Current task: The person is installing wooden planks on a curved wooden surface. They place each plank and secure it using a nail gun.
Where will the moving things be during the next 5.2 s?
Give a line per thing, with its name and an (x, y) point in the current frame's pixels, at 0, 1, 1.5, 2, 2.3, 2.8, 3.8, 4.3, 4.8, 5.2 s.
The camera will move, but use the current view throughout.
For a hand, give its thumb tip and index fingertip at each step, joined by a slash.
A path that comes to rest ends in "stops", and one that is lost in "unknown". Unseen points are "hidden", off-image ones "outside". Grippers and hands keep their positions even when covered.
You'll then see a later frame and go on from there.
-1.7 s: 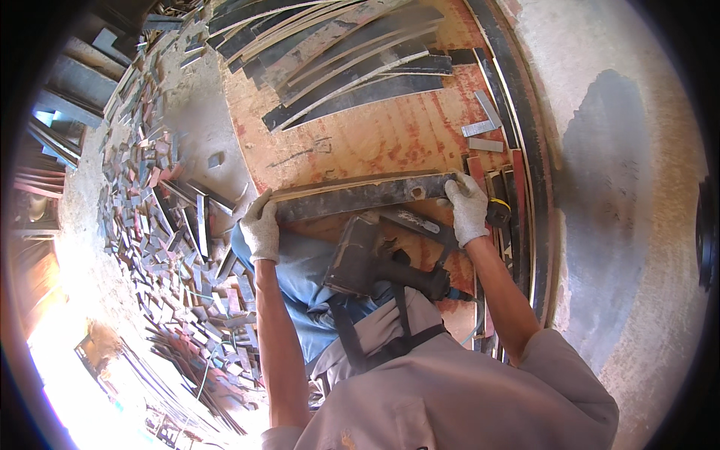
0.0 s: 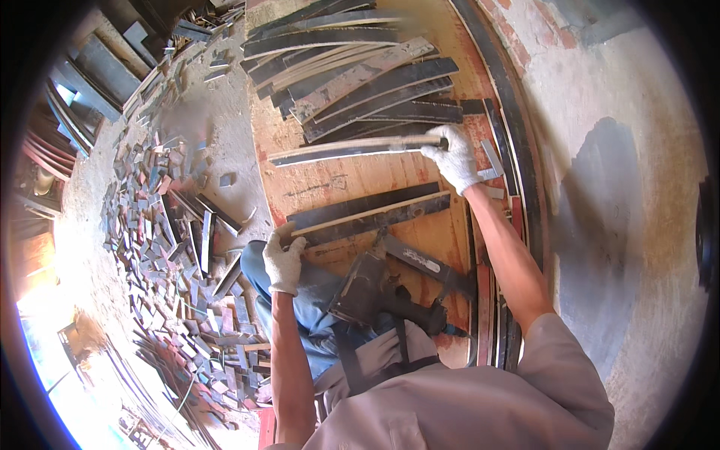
gray plank with a hole: (369, 219) (361, 223) (389, 246) (378, 253) (370, 262) (376, 256) (361, 206) (363, 192) (357, 196) (356, 201)
black plank with a pale patch: (354, 148) (350, 195) (368, 212) stops
dark gray plywood strip: hidden hidden hidden (385, 141) (367, 175) (361, 187) (358, 182) (353, 178) (354, 183) (354, 188)
left hand: (301, 239)/(293, 224) (299, 244)/(291, 226) (288, 250)/(286, 237) (286, 237)/(287, 224) (277, 234)/(275, 217) (285, 229)/(279, 211) (275, 204)/(268, 193) (280, 194)/(276, 190) (279, 200)/(276, 199) (280, 209)/(275, 205)
right hand: (425, 149)/(435, 132) (408, 184)/(402, 169) (436, 127)/(446, 105) (443, 164)/(444, 157) (440, 182)/(440, 173) (427, 196)/(420, 173) (437, 190)/(439, 185) (437, 174)/(436, 175) stops

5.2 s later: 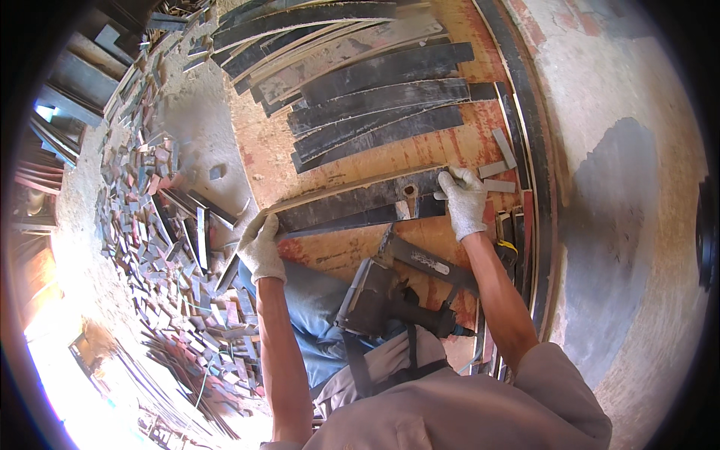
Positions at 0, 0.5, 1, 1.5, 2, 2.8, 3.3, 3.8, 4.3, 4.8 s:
pneumatic nail gun: (394, 297) (394, 297) (394, 297) (394, 297) (394, 297) (394, 297) (415, 288) (506, 211) (505, 209) (488, 206)
gray plank with a hole: (354, 201) (358, 199) (360, 202) (359, 200) (364, 195) (369, 195) (373, 195) (377, 194) (374, 191) (371, 190)
dark gray plywood strip: (351, 187) (355, 185) (357, 186) (356, 186) (365, 180) (373, 179) (377, 177) (379, 177) (376, 175) (373, 175)
left hand: (272, 215)/(266, 210) (268, 215)/(263, 211) (266, 217)/(263, 214) (301, 205)/(283, 192) (376, 212)/(361, 181) (365, 185)/(363, 179) (367, 181)/(366, 178) stops
right hand: (442, 174)/(444, 168) (441, 175)/(446, 168) (440, 178)/(445, 168) (440, 172)/(446, 168) (439, 172)/(443, 168) (431, 236)/(449, 207) (419, 318)/(429, 266) (489, 235)/(489, 240) (487, 230)/(479, 225) (473, 231)/(464, 227)

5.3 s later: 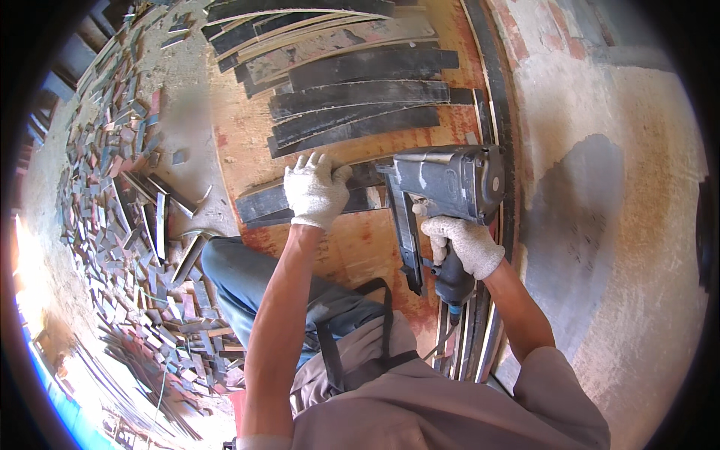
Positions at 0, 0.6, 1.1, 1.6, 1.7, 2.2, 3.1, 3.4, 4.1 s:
pneumatic nail gun: (441, 202) (434, 205) (440, 210) (438, 210) (441, 209) (447, 200) (412, 209) (390, 211) (387, 221)
gray plank with a hole: (338, 182) (326, 192) (337, 184) (364, 174) (362, 173) (363, 176) (357, 175) (355, 170) (360, 167)
dark gray plywood strip: (343, 164) (325, 175) (337, 167) (359, 159) (357, 158) (360, 160) (355, 159) stops
left hand: (344, 170)/(337, 168) (256, 188)/(261, 203) (275, 181)/(284, 182) (295, 181)/(301, 178) (291, 180)/(299, 178) (286, 182)/(295, 180) (295, 181)/(304, 178) (299, 181)/(308, 176) (289, 178)/(301, 175)
right hand: (425, 225)/(416, 213) (430, 229)/(427, 234) (424, 226)/(420, 216) (422, 234)/(423, 248) (424, 230)/(425, 244) (428, 223)/(426, 233) (395, 243)/(397, 246) (376, 250)/(380, 243) (372, 261)/(375, 236)

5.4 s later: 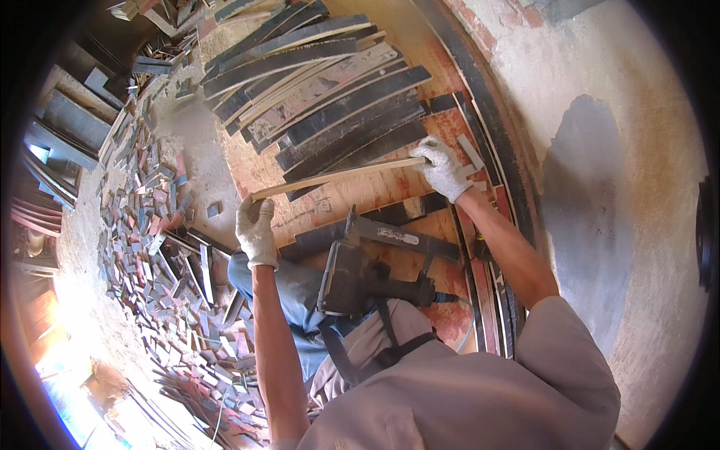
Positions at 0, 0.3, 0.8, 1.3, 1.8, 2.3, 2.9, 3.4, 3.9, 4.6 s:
black plank with a pale patch: (366, 223) (366, 223) (367, 215) (376, 190) (376, 190) (377, 161) (348, 199) (341, 205) (342, 209) (345, 211)
dark plank with tan edge: (338, 175) (339, 191) (339, 189) (341, 189) (338, 188) (322, 190) (328, 191) (334, 193) stops
left hand: (267, 203)/(253, 195) (264, 219)/(260, 224) (264, 217)/(262, 215) (262, 217)/(260, 216) (261, 217)/(262, 217) (264, 220)/(259, 218) (261, 225)/(262, 225) (258, 233)/(260, 232) (267, 232)/(261, 232) (269, 236)/(263, 236)
right hand: (417, 164)/(412, 154) (424, 182)/(421, 159) (445, 200)/(436, 181) (446, 162)/(448, 153) (437, 155)/(443, 138) (471, 121)/(467, 103) (420, 169)/(419, 162) (406, 168)/(411, 160) (411, 170)/(413, 168) (411, 170)/(413, 167)

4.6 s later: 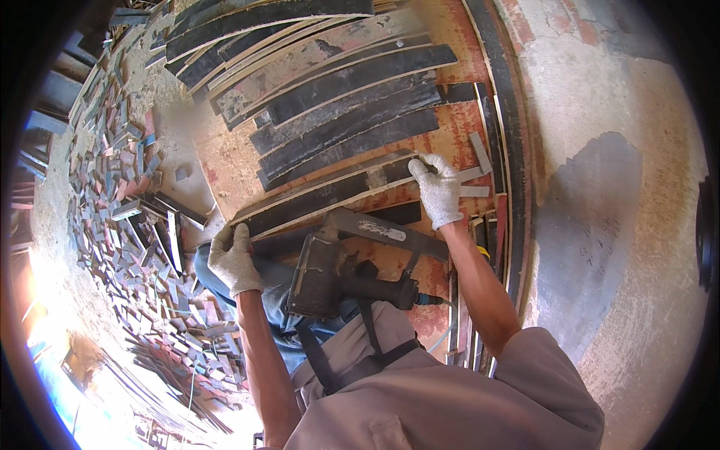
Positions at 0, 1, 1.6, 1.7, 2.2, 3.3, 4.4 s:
pneumatic nail gun: (344, 272) (344, 272) (344, 272) (344, 272) (347, 270) (476, 197) (433, 203)
dark plank with tan edge: (323, 182) (318, 184) (332, 172) (335, 173) (335, 172) (334, 174) (329, 173)
left hand: (241, 225)/(235, 223) (245, 227)/(237, 224) (317, 189)/(311, 181) (317, 187)/(313, 182) (317, 186)/(315, 184) (316, 185)/(314, 185) (322, 184)/(318, 186)
right hand: (411, 162)/(413, 158) (409, 159)/(414, 158) (405, 156)/(410, 153) (405, 156)/(409, 153) (352, 296)/(368, 242) (462, 228)/(461, 232) (426, 243)/(415, 236)

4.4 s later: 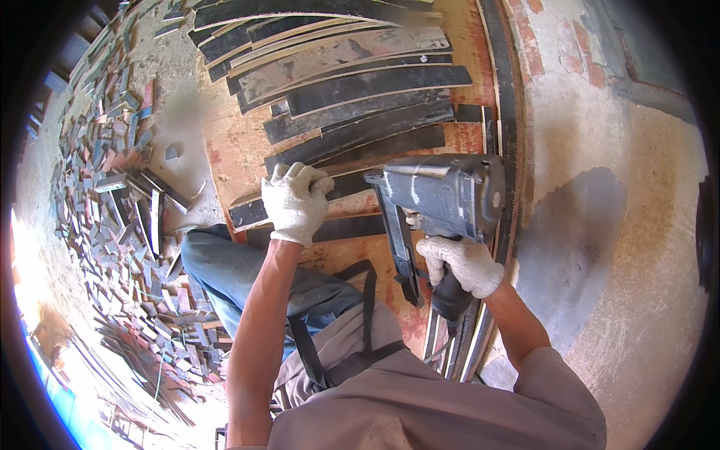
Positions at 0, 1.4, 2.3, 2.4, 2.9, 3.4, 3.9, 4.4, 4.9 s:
pneumatic nail gun: (436, 211) (434, 233) (414, 239) (413, 241) (408, 246) (443, 233) (360, 279) stops
black plank with a pale patch: (335, 188) (378, 189) (375, 185) (375, 183) (378, 183) (366, 191) (268, 204) hidden hidden
dark plank with tan edge: (335, 171) (375, 173) (371, 170) (371, 168) (372, 168) (362, 175) (259, 185) hidden hidden
left hand: (327, 181)/(322, 182) (304, 192)/(307, 194) (303, 190)/(312, 188) (303, 189)/(312, 188) (301, 189)/(308, 188) (285, 193)/(293, 191) (183, 252)/(175, 236) (234, 192)/(216, 181) (272, 169)/(257, 155)
right hand: (426, 248)/(415, 241) (415, 265)/(414, 267) (391, 278)/(392, 254) (389, 281)/(391, 256) (391, 283)/(395, 264) (419, 260)/(418, 259) (364, 314)/(381, 268) (426, 133)/(450, 112) (423, 127)/(449, 103)

